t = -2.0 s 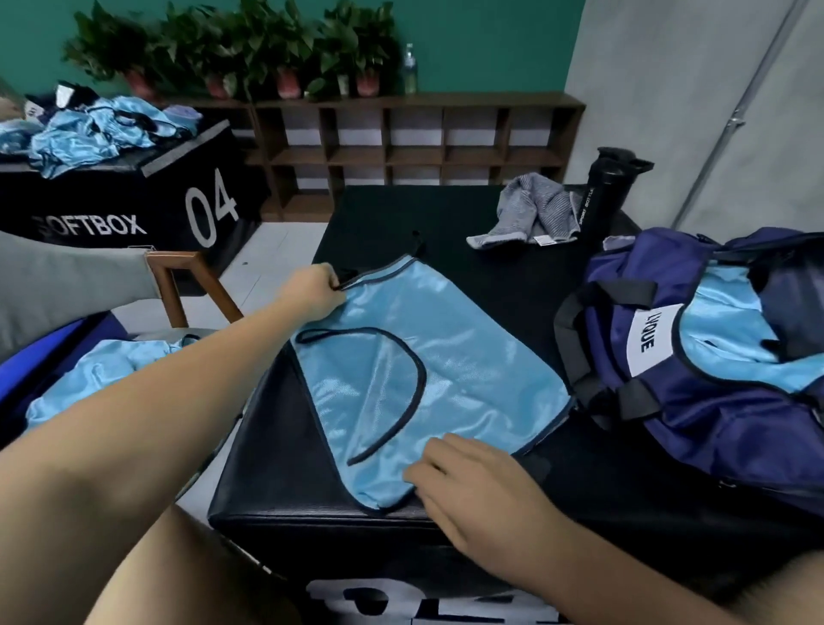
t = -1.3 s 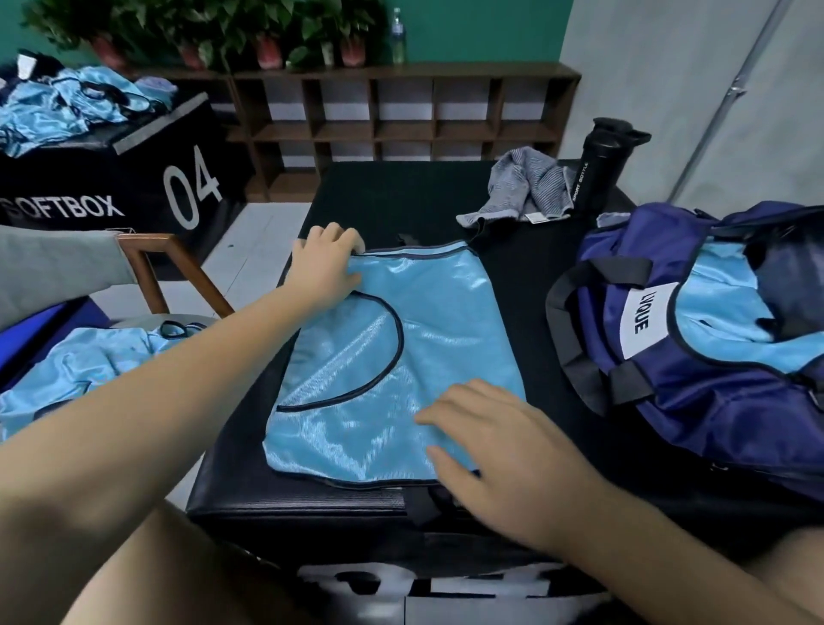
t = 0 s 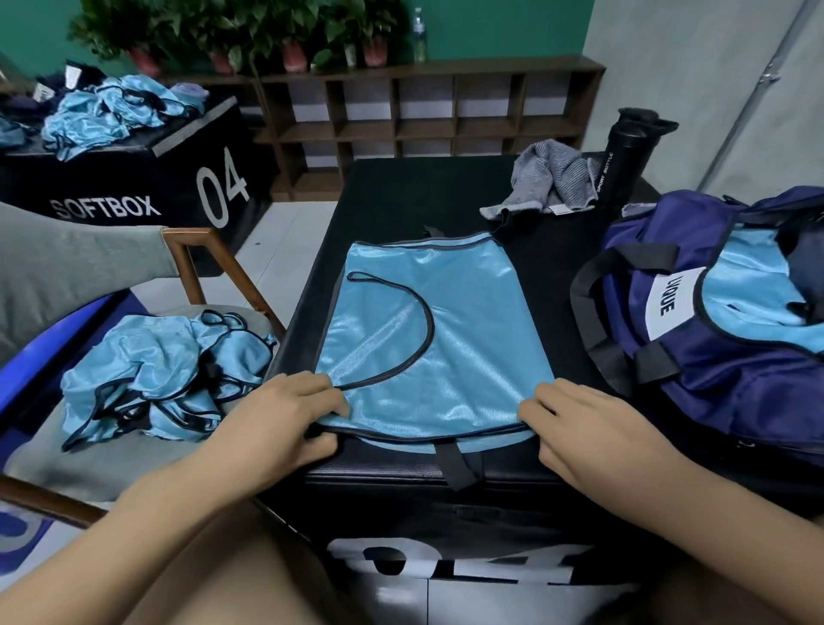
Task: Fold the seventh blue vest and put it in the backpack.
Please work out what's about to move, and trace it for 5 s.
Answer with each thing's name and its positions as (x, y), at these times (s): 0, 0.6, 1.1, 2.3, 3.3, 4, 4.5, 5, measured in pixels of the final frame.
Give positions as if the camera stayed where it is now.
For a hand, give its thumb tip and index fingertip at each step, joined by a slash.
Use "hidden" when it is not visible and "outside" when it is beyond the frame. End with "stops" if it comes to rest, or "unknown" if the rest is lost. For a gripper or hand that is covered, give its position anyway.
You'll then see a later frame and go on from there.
light blue sports vest: (427, 345) (430, 374) (425, 338) (421, 344) (423, 337) (418, 330) (434, 321) (455, 332)
left hand: (330, 441)/(342, 423) (324, 400)/(318, 398) (333, 300)/(324, 305) (393, 329)/(404, 291) (341, 305)/(324, 295) (330, 286)/(318, 280) (405, 252)/(410, 244) (457, 285)/(453, 271)
right hand: (559, 447)/(550, 435) (556, 395)/(540, 372) (494, 288)/(491, 263) (457, 312)/(461, 285) (317, 392)/(340, 372) (335, 372)/(323, 341) (420, 343)/(417, 275) (492, 366)/(491, 311)

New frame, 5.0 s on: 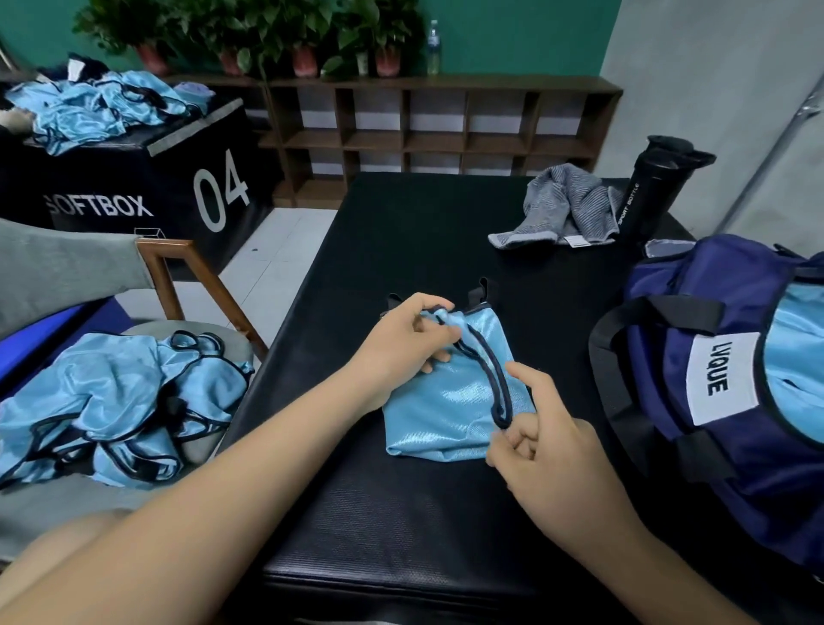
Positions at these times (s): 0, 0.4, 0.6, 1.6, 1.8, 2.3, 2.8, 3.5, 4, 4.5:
light blue sports vest: (453, 389) (461, 383) (454, 383) (454, 425) (462, 423) (461, 425) (463, 421) (641, 442) outside outside
purple backpack: (736, 380) (736, 380) (736, 380) (736, 380) (736, 380) (736, 380) (736, 380) (736, 380) (736, 380) (704, 447)
left hand: (459, 330)/(454, 312) (458, 399)/(463, 365) (452, 442)/(444, 410) (406, 381)/(408, 379) (424, 400)/(411, 389) (391, 380)/(366, 401) (417, 374)/(397, 379) (584, 311)/(560, 292) outside (793, 326)/(756, 284)
right hand: (496, 438)/(498, 371) (498, 434)/(489, 400) (477, 451)/(473, 417) (506, 410)/(521, 426) (514, 398)/(533, 421) (520, 395)/(540, 406) (520, 402)/(539, 374) (576, 398)/(557, 292) outside outside

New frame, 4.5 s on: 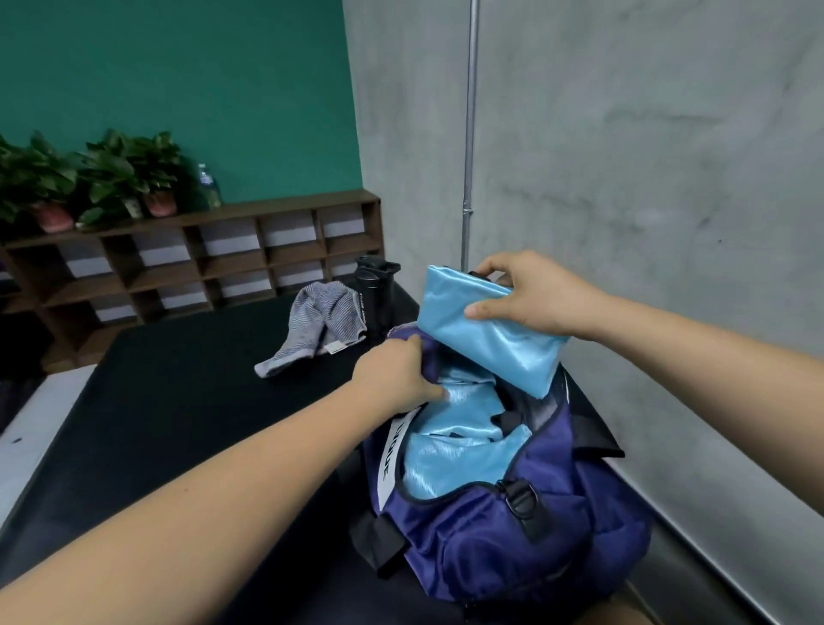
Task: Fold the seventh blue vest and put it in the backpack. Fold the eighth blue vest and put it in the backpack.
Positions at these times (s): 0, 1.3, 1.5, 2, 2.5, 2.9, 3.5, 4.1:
light blue sports vest: (489, 332) (439, 369) (440, 373) (433, 379) (431, 377) (425, 377) (440, 397) (440, 397)
purple backpack: (505, 470) (499, 466) (500, 465) (499, 463) (500, 465) (497, 462) (434, 417) (434, 417)
left hand: (443, 392)/(416, 367) (395, 329)/(385, 339) (400, 332)/(392, 340) (401, 334)/(391, 340) (404, 335)/(395, 339) (395, 350)/(385, 352) (201, 482)/(196, 488) outside
right hand: (464, 313)/(471, 285) (430, 407)/(419, 364) (441, 393)/(408, 361) (434, 379)/(413, 358) (444, 377)/(450, 360) (442, 375)/(443, 360) (278, 432)/(282, 412) outside/(63, 607)

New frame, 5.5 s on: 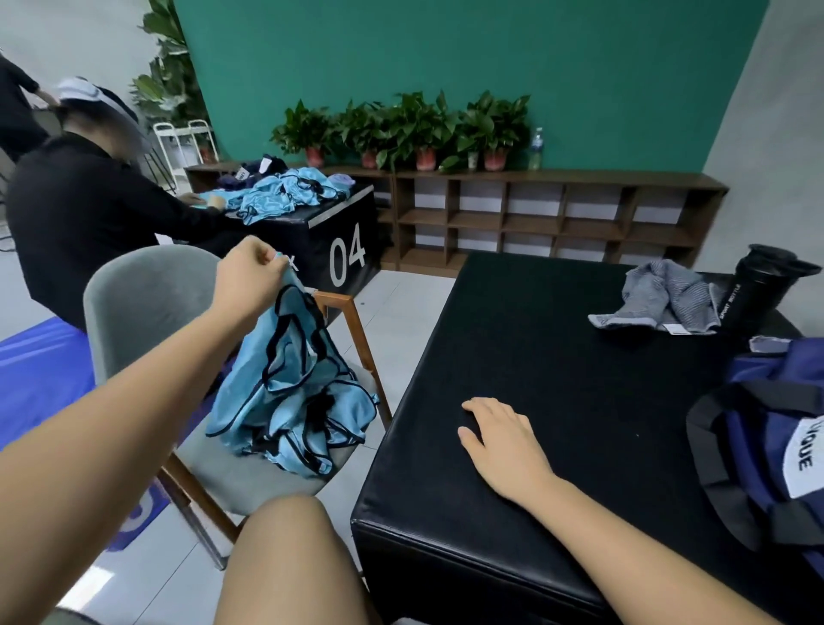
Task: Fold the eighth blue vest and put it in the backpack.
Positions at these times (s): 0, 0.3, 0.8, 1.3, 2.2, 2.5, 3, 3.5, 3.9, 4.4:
light blue sports vest: (281, 367) (302, 305) (401, 273) (433, 297) (467, 349) (464, 372) (457, 350) (500, 392) (457, 372) (447, 373)
left hand: (279, 256)/(273, 268) (302, 151)/(295, 164) (413, 33)/(400, 46) (469, 62)/(451, 75) (449, 115)/(439, 126) (514, 131)/(501, 148) (449, 134)/(419, 167) (463, 125)/(432, 157) (480, 121)/(455, 149) (439, 142)/(418, 168)
right hand: (465, 425)/(465, 403) (456, 383)/(455, 362) (481, 347)/(480, 333) (472, 336)/(483, 312) (621, 327)/(624, 320) (482, 310)/(508, 321) (576, 225)/(567, 259) (551, 254)/(540, 292) (547, 276)/(538, 292) (486, 328)/(503, 349)

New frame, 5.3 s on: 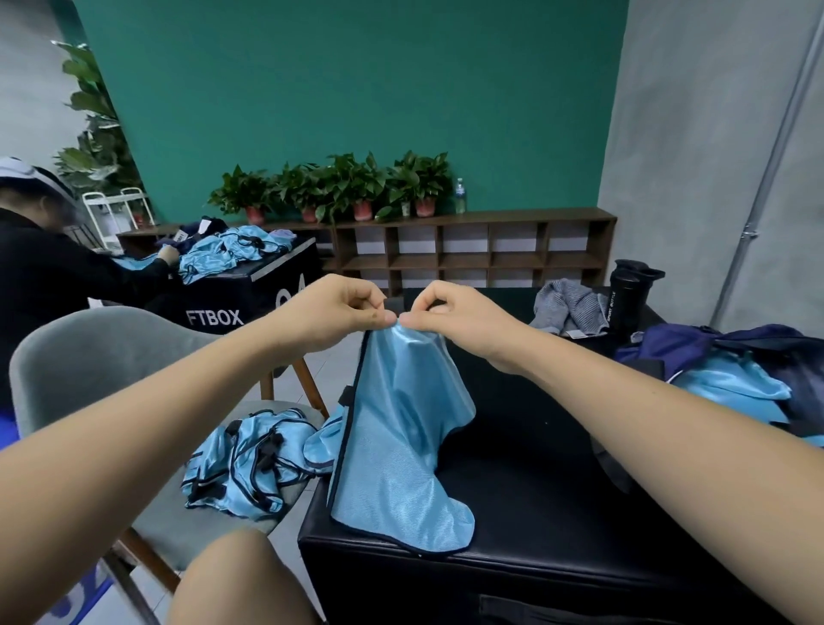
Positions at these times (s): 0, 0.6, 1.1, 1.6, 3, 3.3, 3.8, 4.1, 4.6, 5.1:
light blue sports vest: (397, 432) (371, 418) (378, 450) (359, 456) (358, 448) (385, 415) (418, 503) (423, 523) (425, 514) (430, 511)
left hand: (399, 318)/(384, 324) (318, 327)/(300, 335) (445, 333)/(428, 336) (365, 289)/(355, 303) (288, 303)/(305, 280) (271, 228)/(284, 213) (382, 363)/(392, 367) (468, 415)/(462, 422) (451, 413)/(448, 421) (437, 397)/(428, 405)
right hand: (397, 317)/(416, 320) (479, 330)/(485, 334) (435, 320)/(429, 315) (445, 351)/(441, 357) (473, 298)/(476, 301) (528, 226)/(538, 229) (475, 356)/(490, 361) (445, 384)/(455, 388) (461, 410)/(472, 425) (498, 403)/(508, 421)

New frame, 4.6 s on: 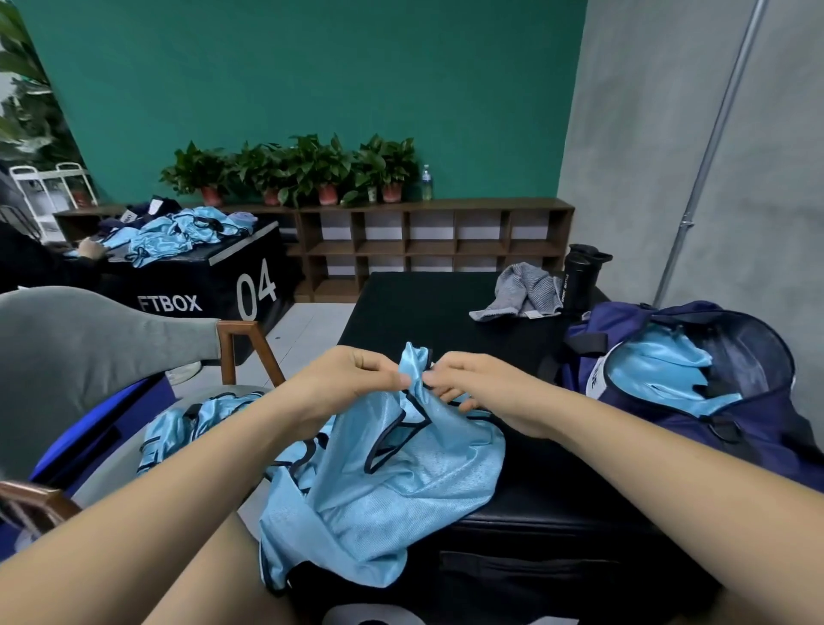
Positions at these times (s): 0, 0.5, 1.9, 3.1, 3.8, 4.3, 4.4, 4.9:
light blue sports vest: (386, 474) (391, 471) (369, 422) (407, 262) (416, 356) (420, 390) (419, 398) (428, 420)
left hand: (412, 379)/(408, 388) (398, 365)/(390, 374) (256, 262)/(277, 245) outside (299, 178)/(303, 154) (348, 262)/(351, 250) (352, 274)/(355, 263) (358, 315)/(361, 309)
right hand: (421, 377)/(431, 392) (456, 369)/(464, 386) (523, 222)/(512, 230) outside (542, 156)/(538, 152) (487, 251)/(488, 248) (482, 265)/(484, 262) (474, 310)/(480, 308)

